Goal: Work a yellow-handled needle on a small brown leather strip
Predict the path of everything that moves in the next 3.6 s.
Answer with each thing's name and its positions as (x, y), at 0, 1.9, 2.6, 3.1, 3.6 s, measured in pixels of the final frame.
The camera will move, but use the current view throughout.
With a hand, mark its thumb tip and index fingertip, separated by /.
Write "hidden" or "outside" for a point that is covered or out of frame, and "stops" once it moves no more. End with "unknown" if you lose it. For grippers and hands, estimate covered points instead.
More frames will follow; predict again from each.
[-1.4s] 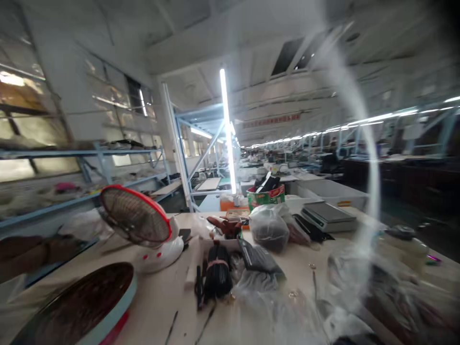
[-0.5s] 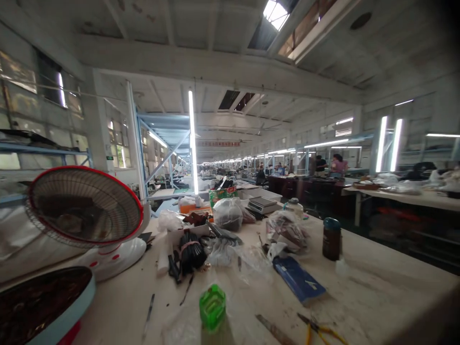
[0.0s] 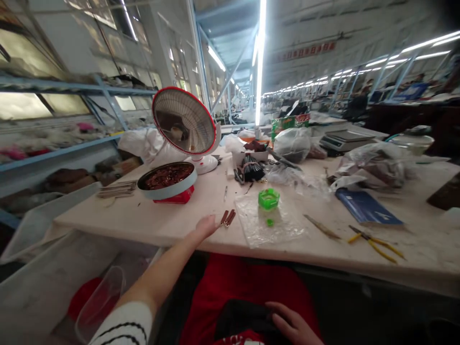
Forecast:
brown leather strip with metal clasp: hidden hidden hidden (246, 199) (255, 212)
left hand: (221, 222)/(216, 218) (146, 191)/(146, 191) (179, 160)/(180, 162) (246, 196)/(246, 201) (256, 211)/(256, 213)

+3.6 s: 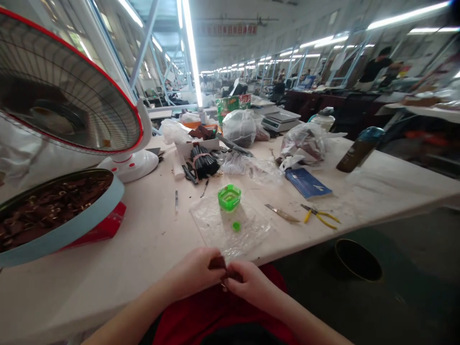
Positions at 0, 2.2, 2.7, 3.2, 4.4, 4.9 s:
brown leather strip with metal clasp: (222, 269) hidden (191, 244) stops
yellow-handled needle: (289, 218) (289, 210) (290, 200) (301, 217) (356, 319) (356, 319)
flat metal blade knife: (280, 213) (280, 213) (280, 213) hidden (351, 303) (333, 282)
right hand: (226, 285)/(222, 287) (319, 203)/(317, 210) (316, 205)/(310, 205) (346, 220)/(342, 226) (417, 331)/(411, 339) (419, 333)/(418, 338)

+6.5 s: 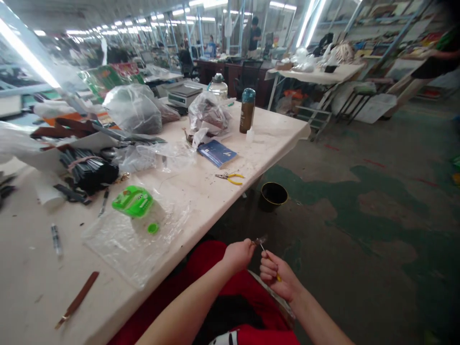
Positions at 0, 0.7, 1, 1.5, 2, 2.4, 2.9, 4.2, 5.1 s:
brown leather strip with metal clasp: (79, 298) (79, 298) (79, 298) (79, 298) (79, 298) (79, 298) (79, 298) (79, 298) (65, 316)
yellow-handled needle: (267, 255) (266, 257) (261, 257) (264, 254) (266, 258) (268, 257) (260, 254) (255, 275) (151, 290)
flat metal blade knife: (259, 241) (247, 237) (241, 237) (242, 236) (258, 238) (255, 236) (252, 233) (197, 199) (191, 205)
left hand: (248, 242)/(244, 246) (248, 243)/(244, 249) (244, 243)/(240, 248) (244, 243)/(241, 250) (249, 246)/(246, 251) (244, 244)/(241, 249) (244, 244)/(240, 248) (197, 216)/(193, 211) outside
right hand: (265, 254)/(266, 259) (262, 254)/(263, 260) (260, 253)/(261, 262) (263, 253)/(264, 258) (264, 255)/(265, 259) (267, 256)/(268, 260) (266, 259)/(268, 264) (241, 278)/(240, 279) (146, 297)/(158, 283)

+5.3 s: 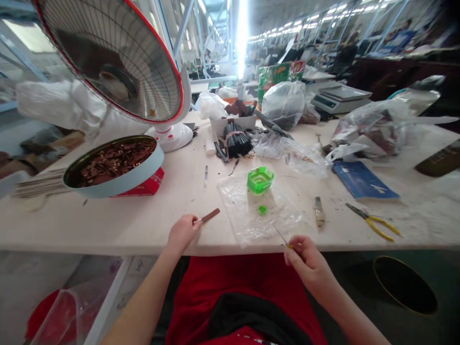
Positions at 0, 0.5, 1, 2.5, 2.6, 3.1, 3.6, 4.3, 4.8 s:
brown leather strip with metal clasp: (209, 217) (236, 209) (271, 221) (275, 235) (274, 235) (273, 232) (256, 211) (250, 206) (256, 211)
yellow-handled needle: (287, 244) (288, 241) (274, 229) (273, 242) (272, 242) (273, 237) (289, 204) (283, 200) (287, 209)
left hand: (199, 222)/(197, 223) (226, 223)/(219, 227) (255, 235)/(254, 240) (257, 237)/(256, 242) (257, 236)/(255, 242) (260, 234)/(258, 238) (247, 214)/(245, 219) (244, 207)/(242, 213) (249, 215)/(247, 221)
right hand: (289, 250)/(291, 248) (272, 230)/(263, 235) (259, 222)/(260, 229) (259, 234)/(258, 241) (259, 234)/(258, 240) (258, 230)/(258, 238) (290, 194)/(282, 205) (282, 191)/(275, 200) (289, 195)/(283, 209)

